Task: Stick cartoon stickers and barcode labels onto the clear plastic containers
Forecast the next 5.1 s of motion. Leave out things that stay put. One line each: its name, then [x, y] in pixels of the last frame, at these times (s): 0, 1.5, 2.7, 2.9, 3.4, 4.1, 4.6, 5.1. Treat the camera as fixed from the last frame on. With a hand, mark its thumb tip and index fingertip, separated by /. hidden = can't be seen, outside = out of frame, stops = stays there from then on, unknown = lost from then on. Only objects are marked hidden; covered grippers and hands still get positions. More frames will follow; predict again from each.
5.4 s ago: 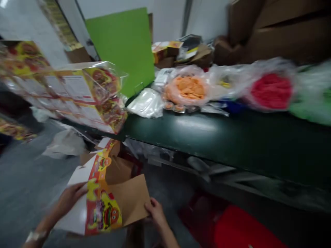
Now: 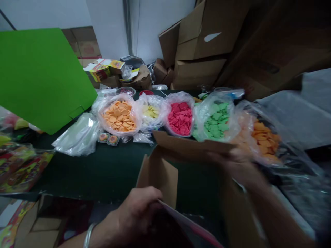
burger-print cardboard display box: [191, 193] [171, 183] [166, 192] [165, 189] [171, 190] [169, 193] [179, 197] [166, 188]
left hand: [159, 205]/[162, 208] [170, 214]/[176, 215] [163, 207]/[165, 211] [163, 208]/[165, 212] [182, 181]/[176, 167] [164, 181]/[163, 180] [162, 182]/[163, 179] [153, 184]/[150, 182]

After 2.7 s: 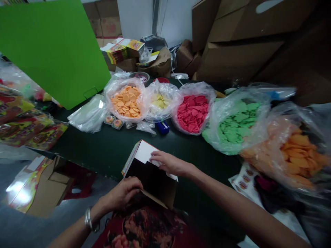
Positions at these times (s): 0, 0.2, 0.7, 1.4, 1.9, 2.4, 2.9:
burger-print cardboard display box: [150, 176] [150, 172] [154, 174] [155, 177] [158, 182] [152, 172] [149, 169]
left hand: [142, 186]/[144, 189] [141, 186]/[143, 190] [165, 169]/[165, 156] [152, 166]/[152, 165] [144, 164]/[147, 162] [141, 166]/[139, 164] [138, 167]/[138, 165]
right hand: [159, 167]/[148, 161] [154, 165]/[147, 151] [158, 157]/[151, 152] [177, 193]/[179, 176] unknown

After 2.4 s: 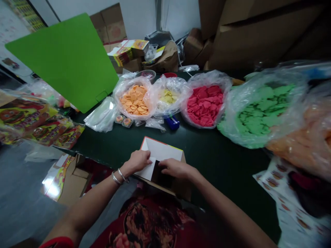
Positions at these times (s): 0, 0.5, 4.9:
right hand: [162, 172]/[158, 169] [173, 175]/[172, 172] outside

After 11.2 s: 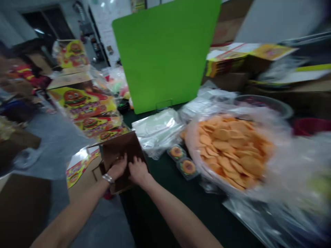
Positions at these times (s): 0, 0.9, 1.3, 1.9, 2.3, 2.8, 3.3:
burger candy in small clear container: [188, 167] [186, 190] [194, 199] [128, 161] [134, 149] [134, 151] [130, 150]
burger candy in small clear container: [176, 152] [176, 152] [176, 152] [176, 152] [176, 152] [175, 152] [173, 174]
left hand: [128, 167]/[131, 154] [174, 168]/[167, 163] [187, 185]/[187, 188] [129, 165]/[128, 158] [132, 150]/[133, 144] [130, 151]/[133, 145] [143, 174]/[145, 167]
right hand: [131, 178]/[132, 167] [180, 191]/[187, 170] [202, 215]/[208, 204] [152, 197]/[151, 182] [142, 191]/[142, 183] [168, 159]/[170, 149] [163, 175]/[170, 159]

